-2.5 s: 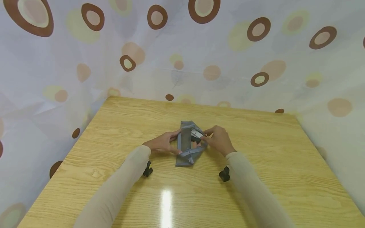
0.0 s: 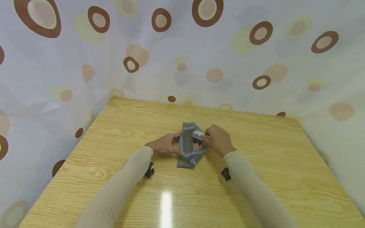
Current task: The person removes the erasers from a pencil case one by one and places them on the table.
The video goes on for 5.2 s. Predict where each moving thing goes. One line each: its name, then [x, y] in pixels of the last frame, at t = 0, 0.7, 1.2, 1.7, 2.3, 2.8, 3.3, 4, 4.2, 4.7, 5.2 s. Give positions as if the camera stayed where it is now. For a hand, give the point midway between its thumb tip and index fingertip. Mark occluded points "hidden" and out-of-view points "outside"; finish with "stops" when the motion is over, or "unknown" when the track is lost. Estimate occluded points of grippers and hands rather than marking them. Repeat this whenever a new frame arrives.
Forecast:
narrow white eraser: [200, 134] [216, 128] [234, 128] [242, 136] [242, 140] stops
right hand: [207, 137] [223, 131] [239, 132] [246, 140] [245, 145] [246, 145] [245, 146] [223, 131] [214, 132] [205, 139] [204, 141]

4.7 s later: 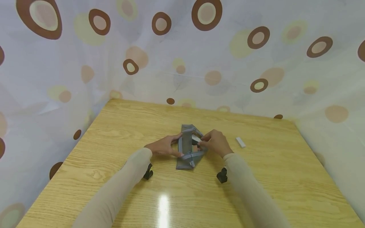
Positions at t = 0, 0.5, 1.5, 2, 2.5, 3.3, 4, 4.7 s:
black eraser: [195, 142] [196, 143] [196, 143] [196, 143] [202, 136] [227, 133] [231, 140] [231, 142]
right hand: [203, 140] [203, 143] [202, 145] [203, 143] [210, 138] [232, 134] [235, 142] [236, 146]

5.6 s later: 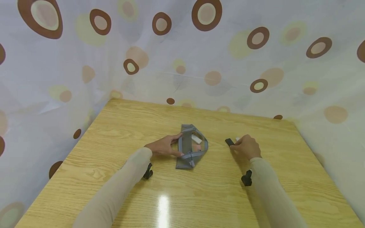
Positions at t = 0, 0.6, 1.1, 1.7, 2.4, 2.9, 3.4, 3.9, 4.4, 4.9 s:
right hand: [234, 146] [233, 146] [234, 146] [212, 136] [203, 140] [202, 141] [202, 141] [201, 142] [201, 143] [205, 141]

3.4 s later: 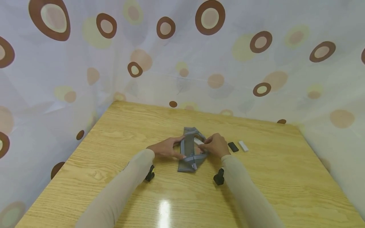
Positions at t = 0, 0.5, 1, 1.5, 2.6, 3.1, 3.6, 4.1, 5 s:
wide white eraser: [198, 142] [199, 142] [199, 142] [201, 142] [234, 136] [251, 140] [255, 148] stops
right hand: [205, 144] [204, 145] [203, 146] [208, 144] [239, 141] [254, 145] [258, 152] [257, 156] [257, 156]

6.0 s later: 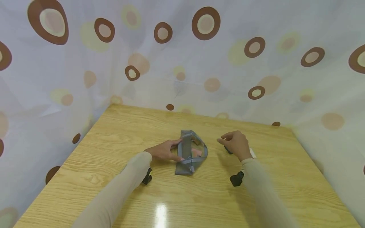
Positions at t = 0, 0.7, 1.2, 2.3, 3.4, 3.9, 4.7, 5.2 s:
brown eraser: [196, 141] [196, 141] [198, 141] [198, 141] [202, 140] [221, 144] [228, 158] [229, 158]
right hand: [222, 137] [202, 144] [201, 144] [201, 142] [209, 140] [227, 145] [235, 159] [235, 159]

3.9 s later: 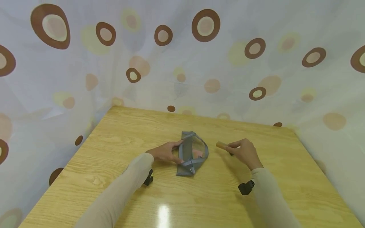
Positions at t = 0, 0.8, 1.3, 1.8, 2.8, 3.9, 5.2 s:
brown eraser: [222, 146] [229, 159] stops
right hand: [228, 146] [236, 161] [236, 160] [235, 162] [219, 145] [204, 154] [205, 152]

